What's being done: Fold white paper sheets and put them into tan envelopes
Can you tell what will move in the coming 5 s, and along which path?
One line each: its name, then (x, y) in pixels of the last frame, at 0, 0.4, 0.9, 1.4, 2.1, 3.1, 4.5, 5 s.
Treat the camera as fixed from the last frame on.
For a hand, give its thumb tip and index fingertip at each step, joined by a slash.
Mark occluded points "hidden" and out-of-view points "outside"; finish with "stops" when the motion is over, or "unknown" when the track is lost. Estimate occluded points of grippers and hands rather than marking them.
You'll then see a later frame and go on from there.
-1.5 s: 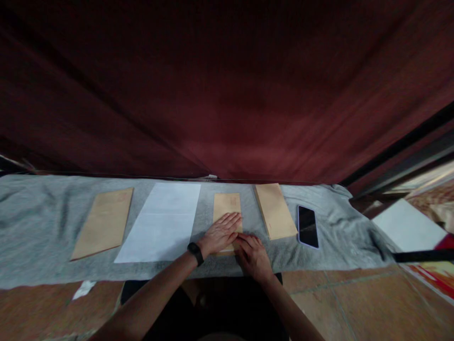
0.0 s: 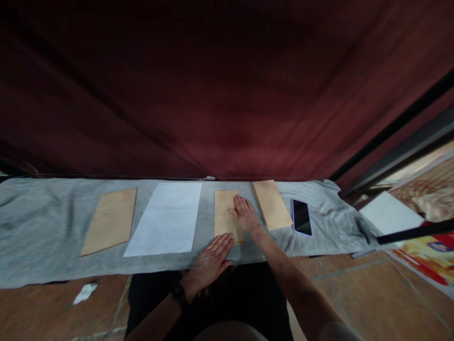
left hand: (231, 261)/(234, 241) (229, 258)/(235, 242) (225, 218)/(225, 206) (222, 251)/(225, 239) (219, 239)/(223, 239) (249, 240)/(249, 225) (235, 242)/(236, 225) (229, 244)/(230, 230)
right hand: (232, 211)/(234, 199) (235, 252)/(230, 235) (236, 256)/(231, 238) (238, 247)/(231, 240) (222, 255)/(218, 240) (244, 252)/(240, 240) (244, 251)/(239, 238) (244, 230)/(240, 225)

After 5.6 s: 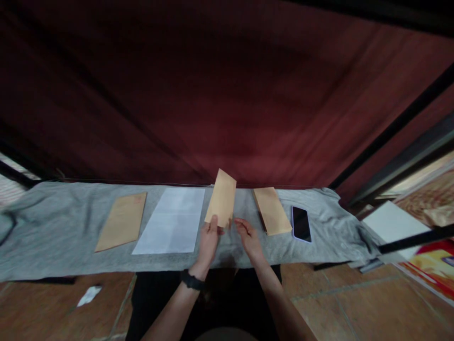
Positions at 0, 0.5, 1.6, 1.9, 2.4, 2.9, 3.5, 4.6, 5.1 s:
tan envelope: (221, 199) (223, 217) stops
left hand: (218, 219)/(223, 224) (223, 233)/(228, 244) (230, 210)/(233, 201) (230, 240)/(234, 226) (225, 262)/(227, 240) (224, 262)/(228, 242) (224, 257)/(228, 239) (229, 223)/(235, 215) (232, 244)/(234, 228)
right hand: (240, 225)/(233, 220) (230, 251)/(227, 237) (229, 251)/(227, 236) (231, 251)/(228, 238) (229, 244)/(223, 232) (228, 209)/(227, 200) (232, 260)/(227, 243) stops

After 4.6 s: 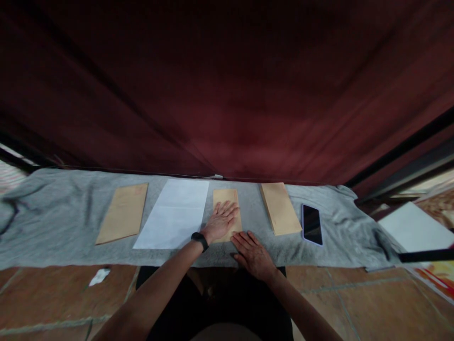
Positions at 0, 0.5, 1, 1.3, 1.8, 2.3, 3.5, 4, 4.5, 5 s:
left hand: (234, 220)/(240, 211) (237, 244)/(239, 226) (225, 264)/(229, 241) (221, 267)/(223, 241) (220, 267)/(222, 242) (226, 266)/(222, 241) (227, 268)/(227, 241) (237, 233)/(238, 219) (235, 209)/(236, 198) (224, 241)/(227, 226)
right hand: (236, 257)/(231, 240) (235, 258)/(231, 242) (240, 255)/(237, 239) (242, 253)/(238, 237) (235, 256)/(233, 239) (233, 255)/(230, 238) (229, 253)/(226, 236) (233, 253)/(232, 237) (232, 252)/(232, 234) (241, 235)/(241, 225)

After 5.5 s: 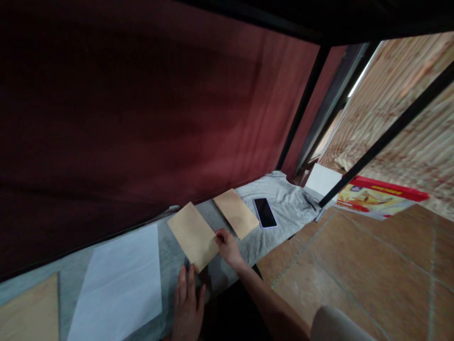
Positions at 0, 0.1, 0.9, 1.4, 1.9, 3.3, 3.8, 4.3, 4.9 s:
tan envelope: (194, 236) (210, 218) (205, 235) (200, 242) (202, 244) hidden (235, 213) stops
white paper sheet: (121, 283) (121, 283) (121, 283) (121, 283) (121, 283) (121, 283) (127, 286) (135, 285) (186, 255)
left hand: (200, 289)/(193, 269) (201, 291)/(193, 271) (192, 284)/(182, 267) (219, 283)/(211, 262) (216, 296)/(205, 269) (161, 296)/(156, 279) (100, 320)/(76, 321) (110, 313)/(112, 305) (164, 279)/(160, 267)
right hand: (218, 239)/(214, 239) (229, 226)/(227, 225) (224, 237)/(224, 239) (208, 263)/(201, 250) (217, 258)/(216, 240) unknown

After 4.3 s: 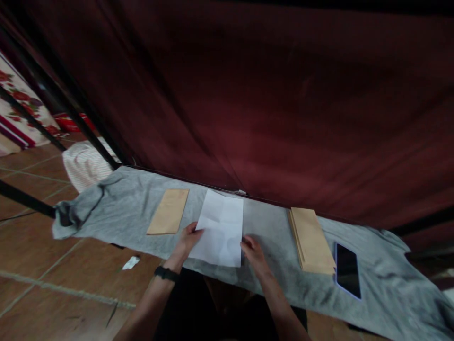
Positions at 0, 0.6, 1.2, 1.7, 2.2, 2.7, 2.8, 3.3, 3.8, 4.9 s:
white paper sheet: (219, 226) (254, 236) (253, 237) (252, 236) (253, 237) (253, 236) (253, 235) (252, 236) stops
left hand: (206, 231)/(205, 227) (234, 239)/(233, 228) (248, 236)/(249, 223) (231, 236)/(229, 221) (245, 253)/(246, 237) (250, 245)/(251, 230) (259, 239)/(261, 226) (234, 240)/(236, 226) (233, 276)/(241, 260) (230, 255)/(231, 256)

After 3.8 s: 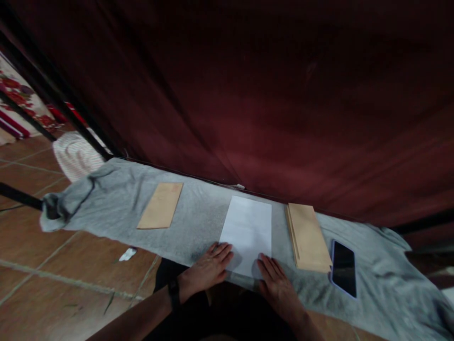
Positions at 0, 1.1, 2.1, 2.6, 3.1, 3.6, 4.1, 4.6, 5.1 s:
white paper sheet: (248, 235) (247, 236) (248, 226) stops
left hand: (226, 272)/(234, 256) (222, 251)/(223, 252) (229, 223)/(226, 228) (231, 212)/(228, 216) (232, 212)/(228, 212) (232, 212)/(229, 209) (257, 227)/(256, 214) (249, 229)/(250, 216) (248, 229)/(249, 216)
right hand: (263, 279)/(256, 262) (273, 268)/(268, 265) (270, 233)/(269, 235) (270, 223)/(271, 225) (264, 220)/(269, 212) (246, 224)/(249, 214) (247, 228)/(249, 215) (249, 227)/(250, 215) (264, 232)/(267, 221)

